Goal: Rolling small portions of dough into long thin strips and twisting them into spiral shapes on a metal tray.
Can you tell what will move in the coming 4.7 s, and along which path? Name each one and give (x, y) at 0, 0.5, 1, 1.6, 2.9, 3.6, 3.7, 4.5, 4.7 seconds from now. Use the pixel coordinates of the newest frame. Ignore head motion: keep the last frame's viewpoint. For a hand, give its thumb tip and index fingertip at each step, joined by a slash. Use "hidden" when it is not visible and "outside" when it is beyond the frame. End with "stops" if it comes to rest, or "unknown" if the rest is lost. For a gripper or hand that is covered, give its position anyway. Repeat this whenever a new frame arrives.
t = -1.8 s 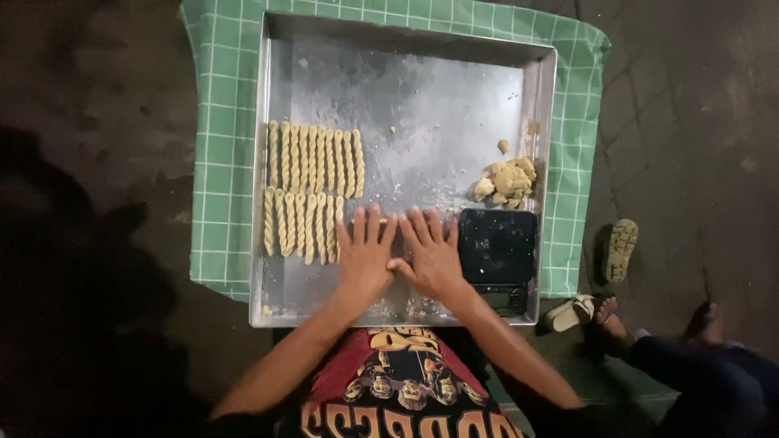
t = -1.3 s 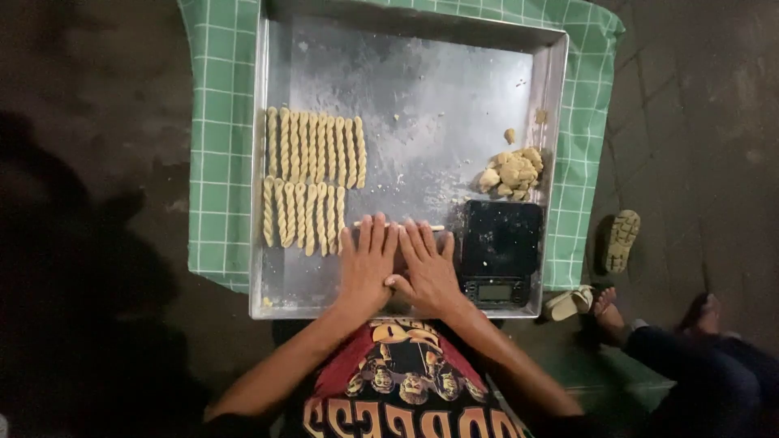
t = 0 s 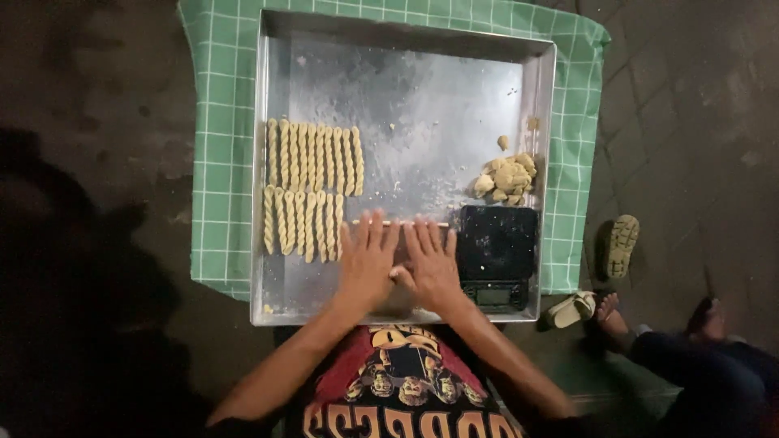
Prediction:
left hand: (395, 263)/(397, 220) (393, 256)/(398, 217) (398, 261)/(400, 222) (396, 270)/(390, 227) (382, 273)/(376, 232) (375, 275)/(371, 232) (375, 270)/(373, 228) (393, 269)/(391, 228) (393, 263)/(391, 222)
right hand: (391, 267)/(407, 224) (387, 267)/(403, 220) (380, 280)/(397, 224) (390, 283)/(413, 231) (366, 299)/(379, 240) (363, 305)/(373, 242) (358, 300)/(366, 236) (385, 279)/(401, 229) (387, 273)/(401, 224)

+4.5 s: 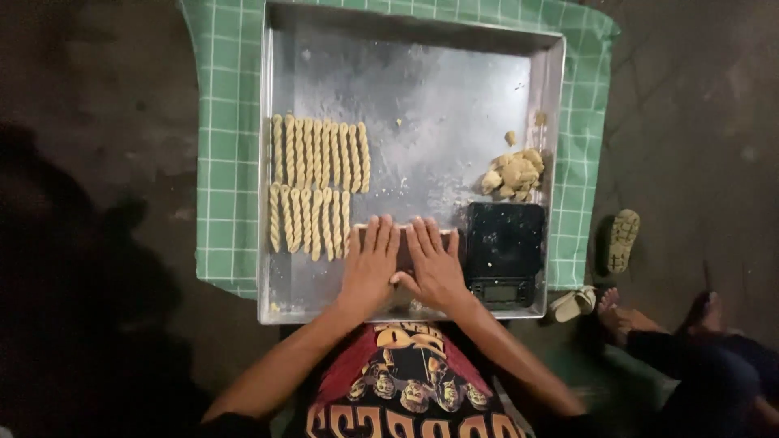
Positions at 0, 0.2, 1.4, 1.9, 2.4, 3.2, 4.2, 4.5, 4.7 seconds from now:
left hand: (400, 268)/(398, 227) (400, 262)/(398, 220) (416, 252)/(392, 207) (396, 286)/(391, 232) (404, 277)/(379, 228) (395, 263)/(371, 218) (362, 241)/(361, 225) (365, 245)/(365, 243) (383, 269)/(377, 267)
right hand: (391, 278)/(408, 228) (394, 272)/(407, 223) (392, 200)/(410, 159) (388, 289)/(401, 236) (407, 285)/(437, 237) (424, 264)/(446, 223) (443, 242)/(443, 231) (442, 248)/(445, 246) (428, 260)/(431, 257)

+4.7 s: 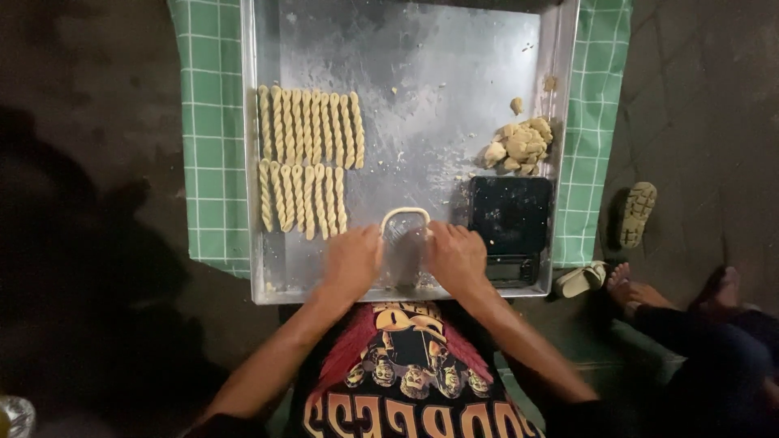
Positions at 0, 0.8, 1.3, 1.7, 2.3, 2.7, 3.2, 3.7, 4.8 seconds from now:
pale dough strip: (405, 211) (403, 217) (409, 200) (402, 214) (402, 210) (404, 194) (401, 215) (402, 213) (394, 207)
left hand: (381, 247)/(375, 245) (397, 245)/(394, 241) (400, 206)/(396, 206) (398, 210)/(388, 211) (400, 197)/(396, 194) (400, 196)/(396, 193) (393, 214)/(387, 208) (408, 233)/(406, 232) (386, 225)/(384, 220)
right hand: (428, 238)/(431, 234) (408, 244)/(407, 240) (418, 217)/(414, 195) (415, 227)/(421, 224) (414, 226)/(418, 215) (412, 211)/(413, 200) (408, 244)/(416, 239) (408, 241)/(404, 241) (402, 223)/(405, 213)

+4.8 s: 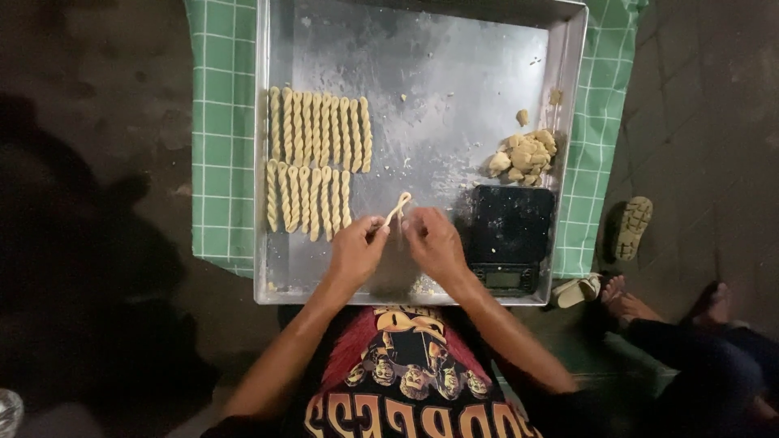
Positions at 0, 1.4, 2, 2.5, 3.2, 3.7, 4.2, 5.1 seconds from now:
left hand: (390, 228)/(387, 223) (397, 237)/(397, 232) (395, 245)/(394, 237) (405, 242)/(403, 240) (396, 250)/(396, 246) stops
right hand: (405, 226)/(408, 216) (407, 235)/(404, 225) (412, 243)/(413, 233) (409, 241)/(406, 233) (410, 243)/(413, 234) (409, 247)/(403, 238) stops

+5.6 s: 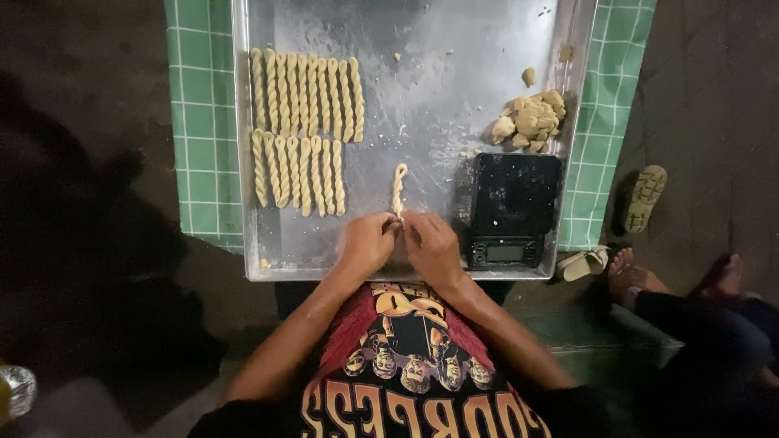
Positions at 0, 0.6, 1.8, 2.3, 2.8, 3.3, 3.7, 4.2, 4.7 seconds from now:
left hand: (398, 225)/(400, 225) (400, 222)/(395, 225) (395, 225)/(393, 220) (397, 229)/(391, 226) (393, 235)/(386, 234) (391, 233)/(387, 219) (390, 233)/(388, 222) (393, 237)/(392, 235) (393, 236)/(390, 237)
right hand: (405, 225)/(402, 221) (416, 223)/(407, 213) (409, 192)/(407, 188) (401, 173)/(409, 170) (400, 171)/(404, 164) (406, 166)/(400, 160) (404, 165)/(400, 158) (411, 162)/(409, 154) (404, 174)/(403, 168)

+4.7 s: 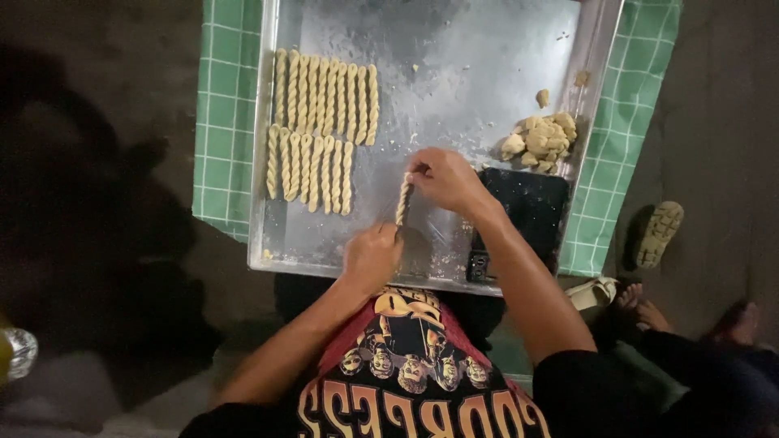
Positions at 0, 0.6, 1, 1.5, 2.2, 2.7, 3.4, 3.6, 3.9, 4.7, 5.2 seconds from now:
pale dough strip: (403, 198) (354, 179) stops
small pale dough lump: (512, 145) (512, 145) (512, 145) (512, 145) (512, 145) (517, 137) (414, 209) (415, 205) (413, 213) (411, 211) (406, 202)
left hand: (394, 239)/(391, 240) (358, 216)/(352, 218) (357, 220)/(352, 219) (361, 219)/(353, 221) (374, 218)/(357, 225) (378, 229)/(364, 232) (414, 209)/(418, 193) (416, 208)/(416, 190) (418, 210)/(419, 202) (415, 207)/(415, 201) (411, 210)/(406, 194)
right hand: (410, 178)/(410, 173) (363, 157)/(357, 150) (364, 152)/(364, 147) (376, 176)/(378, 171) (390, 200)/(393, 196) (510, 143)/(525, 135) (414, 216)/(417, 196) (414, 214)/(422, 201) (411, 220)/(417, 204) (414, 219)/(420, 207) (419, 219)/(423, 205)

